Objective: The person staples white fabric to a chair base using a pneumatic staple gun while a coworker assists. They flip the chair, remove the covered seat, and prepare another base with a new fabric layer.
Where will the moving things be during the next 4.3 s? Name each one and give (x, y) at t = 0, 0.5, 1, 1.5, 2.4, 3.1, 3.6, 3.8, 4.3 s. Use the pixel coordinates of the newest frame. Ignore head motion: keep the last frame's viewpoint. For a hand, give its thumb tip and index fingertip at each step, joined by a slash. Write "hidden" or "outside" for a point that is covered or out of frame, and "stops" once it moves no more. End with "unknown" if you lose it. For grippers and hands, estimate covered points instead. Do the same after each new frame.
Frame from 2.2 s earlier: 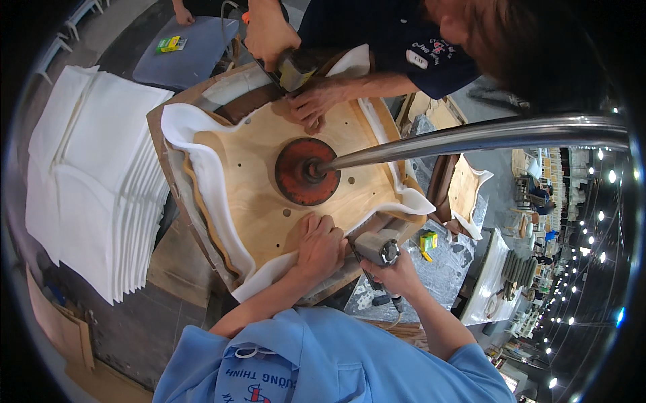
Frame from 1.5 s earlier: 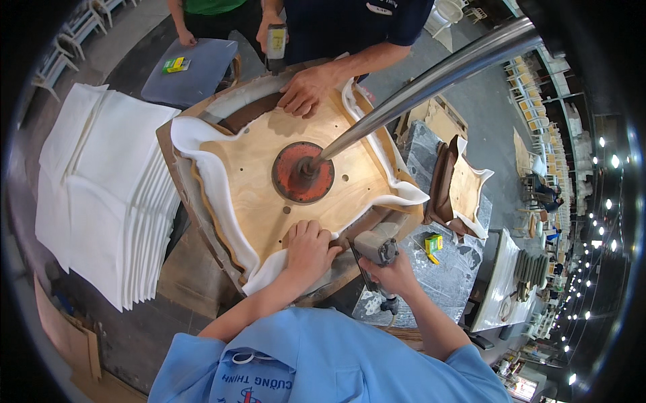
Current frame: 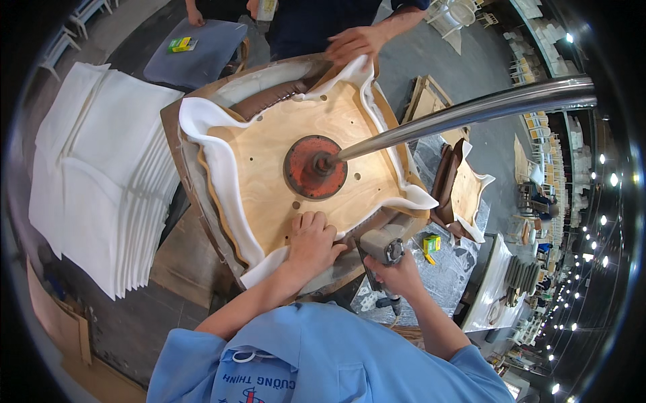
grey pneumatic staple gun: (382, 249) (377, 251) (375, 246) (375, 251) (369, 251) (370, 254) (369, 253) (382, 284) (361, 318)
left hand: (342, 247)/(330, 239) (345, 241)/(340, 239) (346, 240)/(341, 237) (341, 244)/(337, 237) (337, 242)/(336, 239) (331, 248)/(321, 218) (321, 247)/(318, 224) (274, 260)/(282, 243) (280, 279)/(288, 269)
right hand: (365, 262)/(370, 245) (363, 266)/(368, 241) (359, 259)/(366, 234) (359, 266)/(365, 245) (355, 266)/(360, 245) (356, 268)/(361, 248) (354, 267)/(360, 247) (364, 294)/(373, 271) (341, 319)/(355, 302)

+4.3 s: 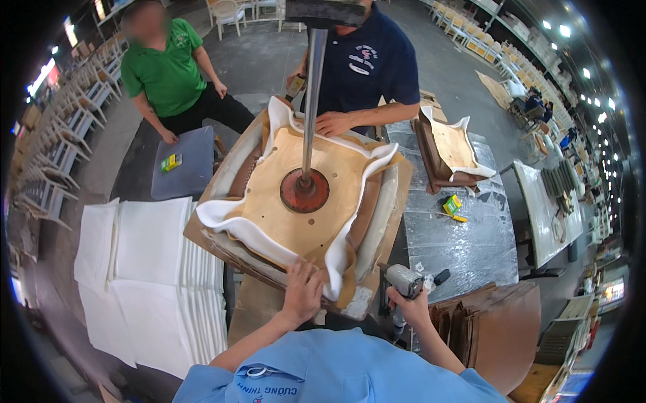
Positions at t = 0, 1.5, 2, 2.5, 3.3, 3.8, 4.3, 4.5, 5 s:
grey pneumatic staple gun: (404, 282) (352, 303) (358, 297) (361, 296) (342, 288) (347, 279) (345, 275) (345, 275) (345, 267)
left hand: (321, 282)/(323, 272) (311, 275)/(311, 269) (323, 272)/(328, 267) (320, 274)/(321, 268) (324, 268)/(320, 266) (329, 269)/(327, 265) stops
right hand: (386, 290)/(393, 273) (333, 303)/(346, 295) (340, 295)/(357, 287) (343, 292)/(356, 289) (324, 285)/(333, 286) (329, 278)/(337, 286) (329, 275)/(337, 280) (328, 275)/(338, 279) (329, 268)/(338, 276)

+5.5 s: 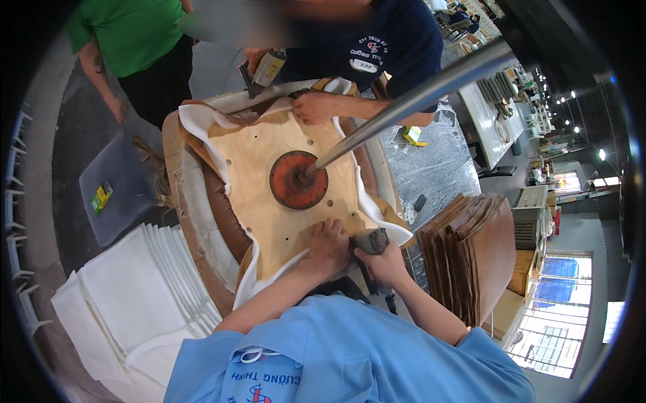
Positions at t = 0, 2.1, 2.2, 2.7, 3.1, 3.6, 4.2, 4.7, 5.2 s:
grey pneumatic staple gun: (369, 244) (336, 268) (334, 269) (335, 266) (332, 266) (339, 270) (334, 260) (340, 265) (380, 268)
left hand: (346, 246)/(344, 239) (306, 264)/(301, 264) (307, 265)/(302, 265) (308, 261)/(305, 261) (308, 265)/(304, 264) (306, 258)/(301, 258) (312, 261)/(308, 260) (312, 256)/(307, 256) (347, 248)/(344, 234)
right hand: (357, 251)/(365, 251) (319, 278)/(327, 263) (317, 280)/(326, 264) (317, 276)/(328, 257) (315, 275)/(327, 254) (323, 280)/(331, 266) (318, 270)/(325, 264) (323, 276)/(334, 262) (365, 275)/(371, 262)

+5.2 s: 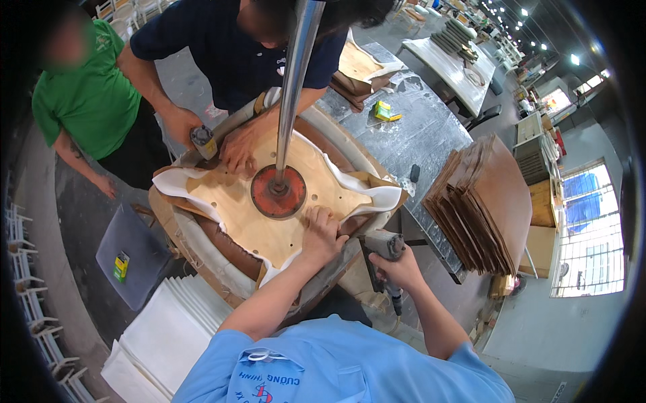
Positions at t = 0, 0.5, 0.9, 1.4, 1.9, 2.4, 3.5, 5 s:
grey pneumatic staple gun: (383, 246) (370, 218) (367, 217) (367, 210) (366, 214) (366, 212) (361, 225) (353, 230)
left hand: (347, 238)/(340, 226) (348, 227)/(344, 220) (348, 225)/(344, 211) (348, 231)/(341, 218) (346, 225)/(340, 219) (344, 230)/(336, 217) (338, 233)/(333, 227) (333, 241)/(328, 234)
right hand: (370, 256)/(373, 243) (362, 231)/(367, 228) (360, 230)/(364, 225) (357, 226)/(362, 209) (359, 229)/(365, 225) (358, 227)/(362, 221) (352, 240)/(357, 232) (343, 245)/(348, 237)

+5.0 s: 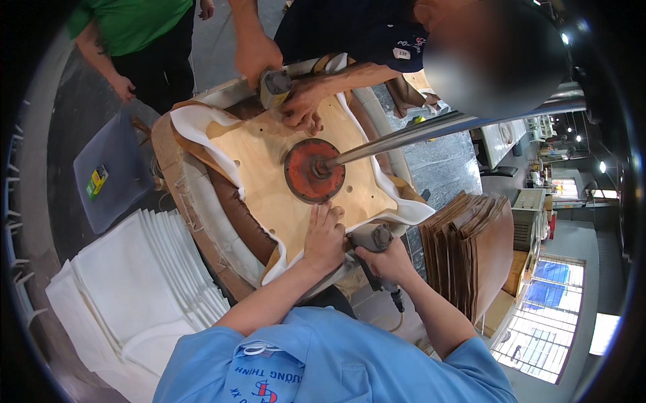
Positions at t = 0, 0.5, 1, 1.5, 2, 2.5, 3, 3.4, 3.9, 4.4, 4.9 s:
grey pneumatic staple gun: (370, 239) (367, 242) (365, 242) (362, 239) (359, 245) (374, 273) (385, 302) (395, 275) (423, 242) (410, 245) (415, 245)
left hand: (343, 240)/(340, 231) (338, 241)/(335, 230) (332, 241)/(329, 216) (330, 239)/(328, 217) (326, 240)/(324, 222) (324, 252)/(321, 230) (344, 311)/(354, 286) (355, 286)/(357, 264) (365, 266)/(361, 244) stops
right hand: (357, 251)/(362, 243) (355, 256)/(360, 247) (352, 256)/(357, 250) (347, 249)/(355, 243) (345, 257)/(351, 251) (360, 280)/(367, 258) (371, 303)/(385, 292) (381, 278)/(390, 266) (412, 244)/(416, 235) (400, 250)/(405, 240) (405, 248)/(410, 241)

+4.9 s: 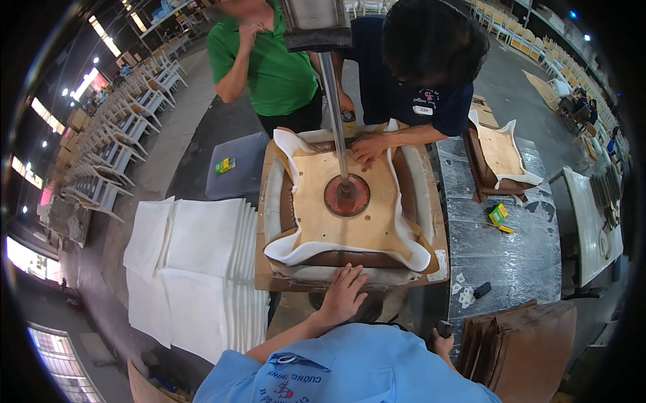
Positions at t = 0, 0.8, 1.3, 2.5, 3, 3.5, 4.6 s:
grey pneumatic staple gun: (443, 329) (447, 331) (446, 334) (469, 273) stops
left hand: (365, 294)/(367, 274) (365, 293)/(368, 273) (359, 292)/(362, 273) (356, 300)/(356, 273) (355, 295)/(356, 273) (283, 260)/(270, 243) (286, 241)/(278, 228)
right hand: (432, 328)/(443, 325) (435, 330)/(446, 327) (434, 332)/(444, 330) (475, 258)/(476, 264) (448, 281)/(452, 278) (450, 238)/(452, 231) (421, 235)/(434, 217)

